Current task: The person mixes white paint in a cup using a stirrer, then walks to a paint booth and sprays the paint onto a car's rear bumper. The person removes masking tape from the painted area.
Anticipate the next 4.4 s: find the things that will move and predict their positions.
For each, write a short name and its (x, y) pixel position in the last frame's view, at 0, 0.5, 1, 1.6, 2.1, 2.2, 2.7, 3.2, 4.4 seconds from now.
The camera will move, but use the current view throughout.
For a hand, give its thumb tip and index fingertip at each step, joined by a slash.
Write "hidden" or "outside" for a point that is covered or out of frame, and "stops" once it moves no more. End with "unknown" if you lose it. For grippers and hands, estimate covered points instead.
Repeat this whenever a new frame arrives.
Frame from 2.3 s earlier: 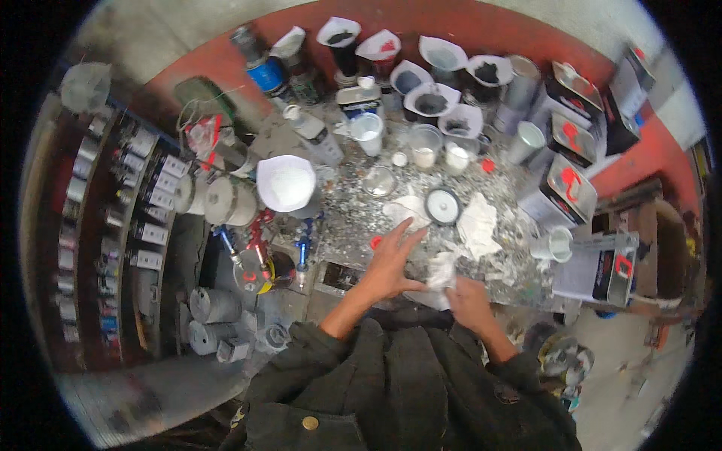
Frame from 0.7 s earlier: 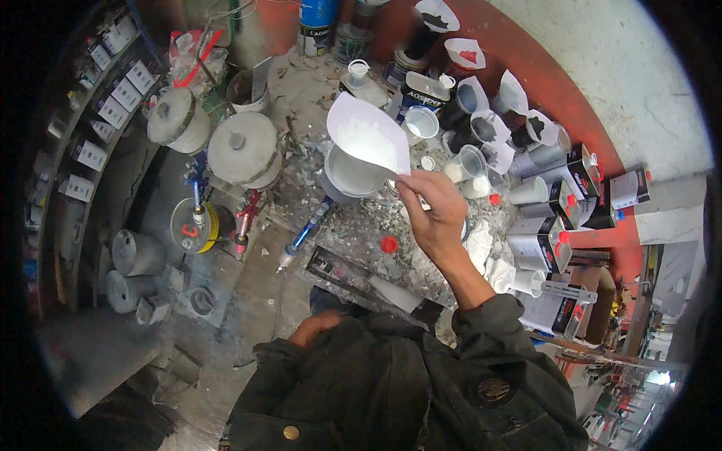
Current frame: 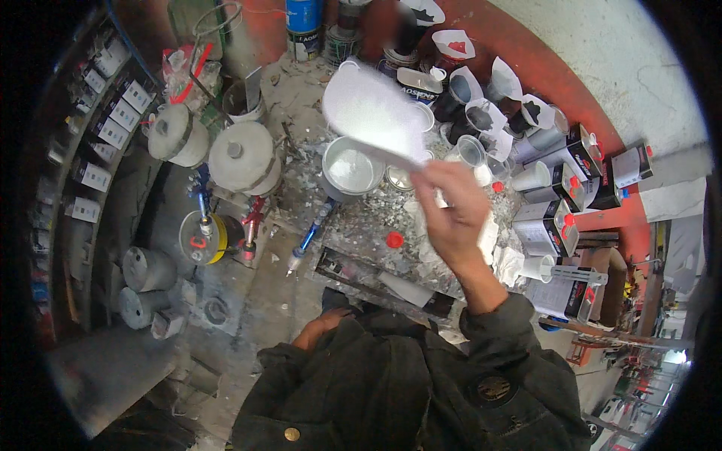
white paper paint strainer: (373, 116) (358, 153) (533, 212) (550, 266) stops
blue spray gun with gray cup: (333, 201) (333, 201) (333, 201) (333, 201) (333, 201) (333, 201) (333, 201) (333, 201) (349, 199)
round gray cup lid: (465, 215) (465, 215) (465, 215) (465, 215) (465, 213) (474, 217) (474, 255) (355, 159) (350, 172)
left hand: (351, 324)/(353, 315) (334, 328)/(334, 322) (335, 313)/(332, 305) (435, 233)/(445, 200) (449, 230)/(456, 188) (458, 237)/(461, 190) (470, 293)/(449, 218) (342, 232)/(309, 209) (343, 223)/(331, 208)
right hand: (419, 180)/(424, 170) (383, 202)/(390, 197) (522, 258)/(525, 254) (529, 313)/(532, 303) (530, 315)/(531, 310) (524, 309)/(521, 310) (502, 261)/(457, 232) (374, 190)/(356, 122) (372, 206)/(331, 137)

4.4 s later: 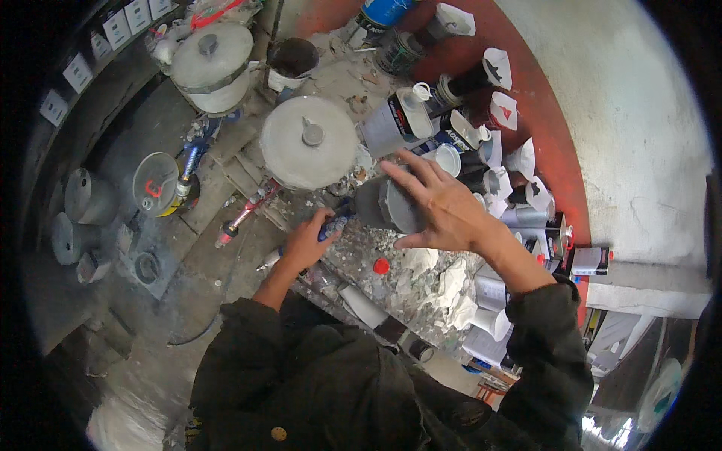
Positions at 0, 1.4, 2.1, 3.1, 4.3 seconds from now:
blue spray gun with gray cup: (351, 211) (315, 236) (382, 314) (362, 255) outside
round gray cup lid: (400, 205) (313, 165) (430, 265) (418, 228) outside
white wiping cloth: (421, 262) (420, 243) (483, 316) (490, 262) hidden
left hand: (337, 233)/(330, 214) (311, 258)/(298, 255) (385, 331)/(383, 322) (359, 268)/(355, 241) outside
right hand: (401, 242)/(392, 159) (430, 262)/(430, 254) (497, 324)/(499, 305) (490, 272)/(488, 267) outside

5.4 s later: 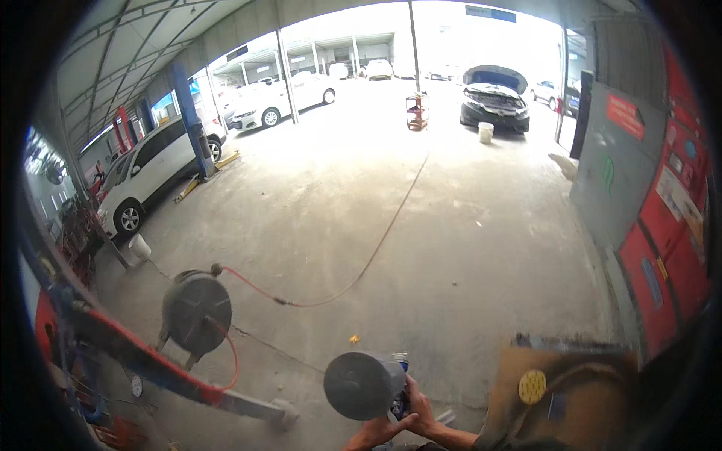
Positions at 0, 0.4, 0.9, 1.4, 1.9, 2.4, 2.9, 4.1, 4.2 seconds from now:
blue spray gun with gray cup: (396, 381) (439, 262) (477, 192) (479, 150) (501, 138) (513, 126) (532, 125) (545, 118) (544, 118)
round gray cup lid: (358, 386) (469, 255) (497, 188) (496, 142) (515, 132) (525, 121) (541, 121) (548, 118) (548, 118)
left hand: (415, 417)/(400, 395) (432, 271)/(433, 257) (421, 200)/(414, 208) (433, 169)/(431, 175) (476, 138)/(473, 142) (485, 132)/(484, 135) (515, 124)/(515, 125) (544, 120)/(544, 121) (544, 121)/(545, 122)
right hand: (393, 402)/(404, 373) (432, 279)/(434, 273) (473, 199)/(476, 202) (475, 154)/(477, 157) (495, 140)/(496, 141) (509, 128)/(510, 129) (528, 126)/(528, 127) (543, 113)/(544, 114) (544, 113)/(544, 113)

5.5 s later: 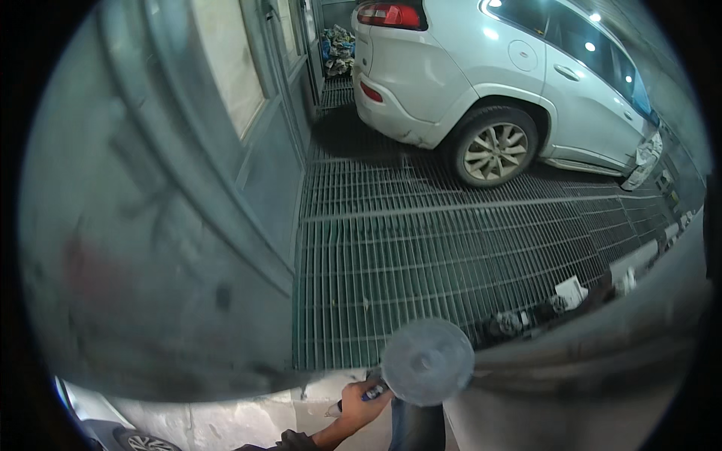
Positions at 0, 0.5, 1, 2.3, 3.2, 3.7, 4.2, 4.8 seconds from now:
blue spray gun with gray cup: (380, 381) (493, 194) (543, 147) (387, 256) (277, 316) (338, 290) (596, 224) (655, 201)
round gray cup lid: (428, 361) (563, 196) (615, 126) (338, 255) (236, 283) (277, 288) (622, 248) (667, 215)
gray metal booth door: (598, 378) (551, 340) hidden outside outside outside outside hidden
left hand: (390, 390)/(381, 383) (473, 202)/(470, 189) (501, 152)/(504, 146) (393, 249)/(397, 260) (312, 319)/(302, 330) (365, 275)/(365, 287) (570, 203)/(580, 202) (627, 180)/(633, 180)
right hand: (508, 411)/(516, 402) (462, 308)/(465, 303) (452, 267)/(455, 271) (273, 355)/(274, 371) (135, 305)/(138, 315) (286, 306)/(280, 319) (559, 188)/(570, 219) (649, 195)/(649, 198)

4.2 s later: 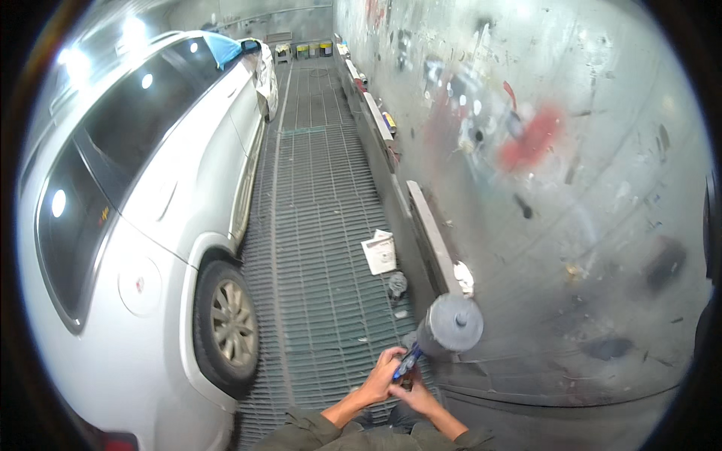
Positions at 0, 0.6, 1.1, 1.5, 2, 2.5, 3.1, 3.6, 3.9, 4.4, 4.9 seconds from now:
blue spray gun with gray cup: (421, 344) (358, 169) (345, 109) (349, 93) (329, 72) (325, 62) (322, 44) (328, 37) (329, 44) (329, 53) (334, 62)
round gray cup lid: (456, 322) (382, 159) (364, 98) (364, 85) (339, 68) (337, 57) (331, 37) (335, 28) (337, 38) (335, 49) (341, 55)
left hand: (404, 380)/(402, 367) (323, 213)/(323, 198) (271, 165)/(271, 166) (288, 105)/(289, 109) (279, 134)/(278, 139) (280, 79)/(282, 82) (290, 86)/(291, 88) (292, 68)/(292, 69) (294, 58)/(294, 59) (306, 59)/(305, 61) (311, 82)/(309, 84)
right hand: (386, 390)/(402, 364) (352, 183)/(353, 182) (342, 115)/(345, 117) (346, 96)/(347, 97) (330, 76)/(330, 72) (324, 64)/(326, 63) (321, 45)/(322, 45) (325, 40)/(325, 41) (326, 45)/(327, 45) (331, 49)/(332, 50) (329, 63)/(331, 63)

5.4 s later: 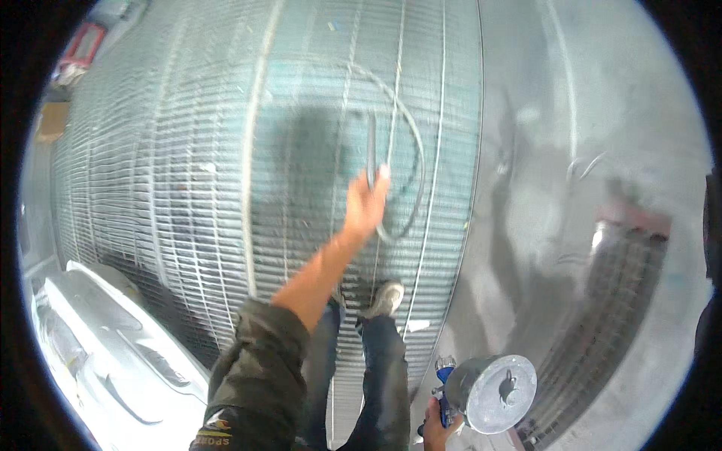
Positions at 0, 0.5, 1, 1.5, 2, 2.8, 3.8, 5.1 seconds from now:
blue spray gun with gray cup: (450, 390) outside hidden hidden hidden hidden hidden hidden
air hose with metal coupler: (373, 180) (112, 437) hidden hidden hidden hidden hidden hidden
left hand: (386, 170)/(386, 186) (116, 450)/(137, 442) unknown
right hand: (430, 403)/(436, 402) outside unknown

